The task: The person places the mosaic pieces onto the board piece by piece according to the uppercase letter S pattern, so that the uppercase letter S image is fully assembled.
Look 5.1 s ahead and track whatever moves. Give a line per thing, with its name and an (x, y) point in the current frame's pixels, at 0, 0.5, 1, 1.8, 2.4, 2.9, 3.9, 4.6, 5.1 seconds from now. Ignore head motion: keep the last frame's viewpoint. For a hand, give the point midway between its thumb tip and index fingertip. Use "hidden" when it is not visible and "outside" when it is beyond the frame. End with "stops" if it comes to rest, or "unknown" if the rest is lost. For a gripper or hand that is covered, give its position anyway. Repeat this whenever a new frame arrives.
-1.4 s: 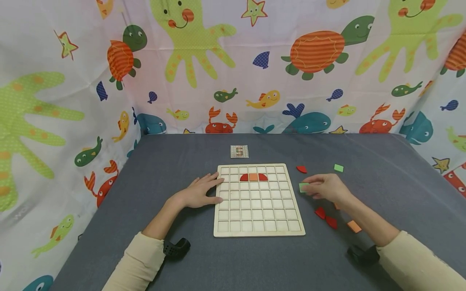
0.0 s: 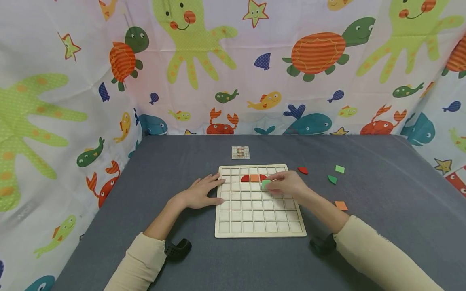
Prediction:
light green square tile: (266, 185) (256, 185) (249, 186) stops
right hand: (267, 183) (258, 183) (251, 183) (248, 184) (249, 185) (248, 185) (253, 181) (282, 173) (301, 166)

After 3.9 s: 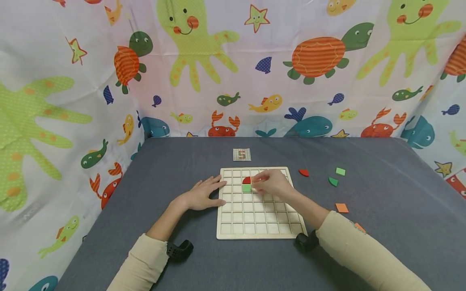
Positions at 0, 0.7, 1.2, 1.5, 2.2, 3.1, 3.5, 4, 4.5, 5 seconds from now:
dark green quarter-circle tile: (333, 182) (333, 182) (333, 182) (333, 182) (333, 182) (333, 182) (333, 180) (334, 177) (329, 177) (324, 176)
right hand: (254, 183) (283, 174) (302, 168) (314, 166) (329, 166) (332, 177) (332, 180) (334, 178) (329, 176) (325, 175)

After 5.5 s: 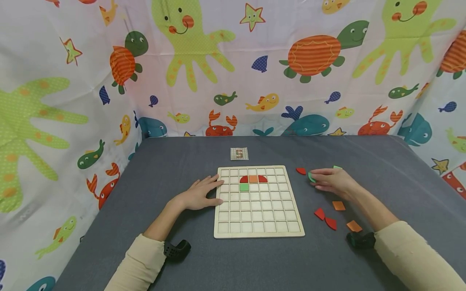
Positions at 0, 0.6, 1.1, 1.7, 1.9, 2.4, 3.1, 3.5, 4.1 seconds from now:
dark green quarter-circle tile: (311, 177) (299, 178) (292, 177) (283, 179) (279, 179) (282, 179) (277, 180) (270, 181) (260, 186)
right hand: (312, 174) (300, 177) (293, 177) (284, 180) (281, 180) (284, 179) (279, 180) (273, 181) (263, 186)

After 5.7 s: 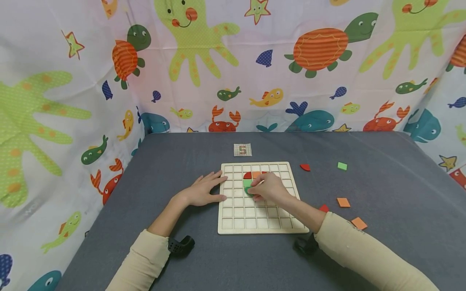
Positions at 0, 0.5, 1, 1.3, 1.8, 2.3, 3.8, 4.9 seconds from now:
right hand: (251, 190) (252, 191) (251, 191) (251, 191) (251, 191) (254, 189) (298, 174) (328, 171)

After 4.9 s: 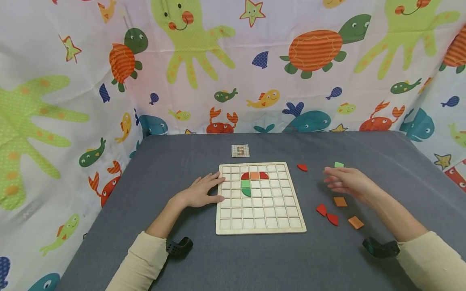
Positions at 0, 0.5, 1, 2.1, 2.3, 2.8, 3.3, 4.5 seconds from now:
orange square tile: (340, 202) (340, 202) (340, 202) (341, 204) (342, 202) (342, 194) (337, 189) (314, 183)
right hand: (324, 170) (332, 180) (336, 191) (334, 200) (335, 199) (339, 193) (335, 189) (310, 181)

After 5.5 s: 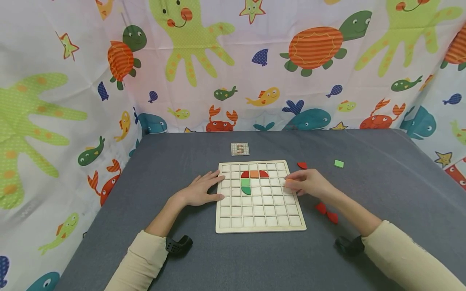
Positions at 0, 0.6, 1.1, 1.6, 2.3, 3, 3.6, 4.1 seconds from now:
orange square tile: (289, 183) (277, 183) (269, 185) (262, 187) (256, 188) stops
right hand: (287, 181) (275, 183) (267, 185) (262, 187) (256, 188) stops

